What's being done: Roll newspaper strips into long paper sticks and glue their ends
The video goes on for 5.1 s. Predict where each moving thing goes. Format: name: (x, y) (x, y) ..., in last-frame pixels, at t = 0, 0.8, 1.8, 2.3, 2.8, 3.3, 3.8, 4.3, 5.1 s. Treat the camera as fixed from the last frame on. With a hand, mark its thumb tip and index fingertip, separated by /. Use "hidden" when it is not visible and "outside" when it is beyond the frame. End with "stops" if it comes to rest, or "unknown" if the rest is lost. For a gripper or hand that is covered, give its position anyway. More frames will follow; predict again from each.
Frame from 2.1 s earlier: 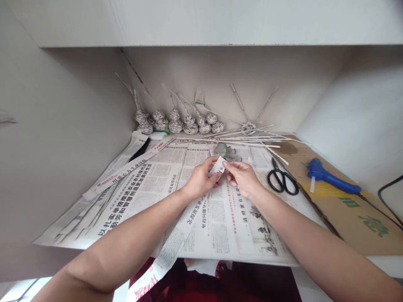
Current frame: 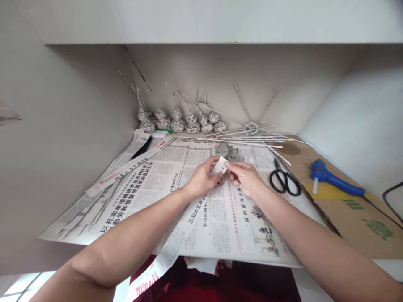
left hand: (225, 174)/(223, 161) (230, 178)/(225, 169) (230, 177)/(227, 176) (229, 175)/(229, 181) (230, 174)/(227, 183) (231, 177)/(228, 184) (233, 176)/(233, 185) (234, 178)/(233, 185) (235, 180)/(234, 188)

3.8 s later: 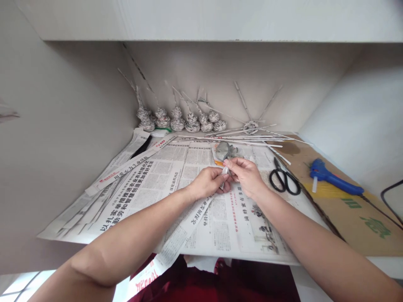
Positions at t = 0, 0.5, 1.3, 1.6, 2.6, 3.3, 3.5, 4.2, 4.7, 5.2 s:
newspaper strip with red lettering: (191, 220) (191, 220) (192, 220) (194, 219) (196, 217) (198, 214) (199, 213) (201, 211) (203, 209) (205, 207)
left hand: (233, 175)/(233, 184) (235, 177)/(233, 183) (236, 179)/(235, 186) (236, 180)/(235, 187) stops

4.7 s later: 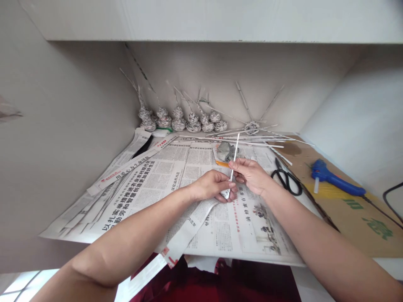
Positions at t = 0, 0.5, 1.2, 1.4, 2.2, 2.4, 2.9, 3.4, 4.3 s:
newspaper strip with red lettering: (205, 209) (207, 207) (210, 206) (211, 205) (213, 204) (213, 202) (215, 201) (215, 199) (217, 198)
left hand: (239, 183)/(237, 192) (237, 182)/(236, 190) (240, 186)/(237, 194) (239, 186)/(237, 193) (239, 183)/(236, 190) (237, 179)/(235, 186) (235, 177)/(234, 184) (233, 174)/(233, 182) (238, 184)/(236, 189)
right hand: (230, 164)/(232, 169) (229, 166)/(227, 169) (231, 163)/(229, 166) (231, 164)/(228, 167) (231, 161)/(227, 168) (236, 156)/(229, 160) (224, 155)/(222, 156) (229, 156)/(227, 152) (227, 163)/(222, 166)

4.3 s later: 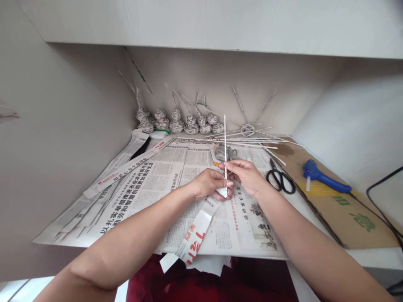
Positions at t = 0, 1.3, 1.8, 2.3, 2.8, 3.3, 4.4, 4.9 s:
newspaper strip with red lettering: (216, 198) (222, 196) (224, 196) (224, 195) (225, 197) (226, 197) (215, 172) (215, 173)
left hand: (236, 184)/(234, 189) (237, 187)/(236, 192) (237, 188)/(236, 193) (238, 187)/(237, 193) (240, 190)/(237, 195) (239, 189)/(238, 194) (217, 158)/(221, 160) (220, 162)/(221, 165)
right hand: (225, 163)/(221, 167) (229, 164)/(225, 167) (230, 163)/(229, 166) (231, 163)/(227, 166) (231, 163)/(229, 167) (232, 165)/(228, 167) (211, 189)/(217, 196) (232, 161)/(227, 163)

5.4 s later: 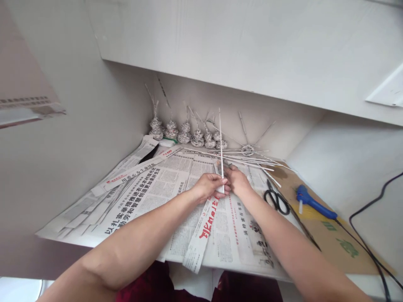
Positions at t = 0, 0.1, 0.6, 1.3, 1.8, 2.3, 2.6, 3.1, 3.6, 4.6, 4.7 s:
newspaper strip with red lettering: (222, 188) (222, 189) (222, 191) (227, 198) (227, 201) (230, 202) (230, 204) (232, 205) stops
left hand: (229, 180)/(228, 183) (228, 180)/(228, 184) (231, 183)/(230, 187) (238, 191)/(235, 197) (239, 196)/(234, 202) (241, 198)/(237, 204) (241, 200)/(237, 205) (243, 206)/(239, 211) (244, 208)/(236, 212) (245, 210)/(239, 215) (245, 210)/(239, 214)
right hand: (226, 174)/(223, 170) (227, 172)/(224, 173) (228, 170)/(226, 166) (235, 175)/(225, 175) (233, 176)/(229, 176) (236, 174)/(233, 175) (238, 172)/(236, 175) (248, 166)/(242, 167) (248, 164)/(241, 170) (251, 166)/(248, 168) (251, 165)/(249, 169)

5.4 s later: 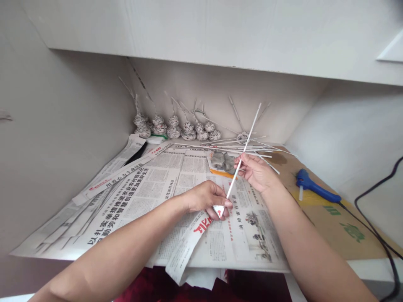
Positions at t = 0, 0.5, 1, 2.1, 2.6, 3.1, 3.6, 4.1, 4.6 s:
newspaper strip with red lettering: (226, 200) (226, 199) (227, 197) (227, 198) (214, 177) (214, 177) (211, 175) (213, 176) (219, 181)
left hand: (236, 205)/(230, 211) (236, 205)/(231, 211) (236, 204)/(231, 210) (236, 207)/(233, 212) (221, 171)/(221, 175) (219, 171)/(220, 174) (217, 168)/(217, 171) (219, 172)/(219, 176) (226, 181)/(225, 186)
right hand: (242, 155)/(239, 159) (240, 157)/(237, 161) (239, 157)/(235, 160) (237, 158)/(234, 162) (223, 170)/(225, 176) (214, 181)/(216, 184) (216, 184)/(217, 184) (229, 168)/(226, 165) (226, 167)/(227, 171)

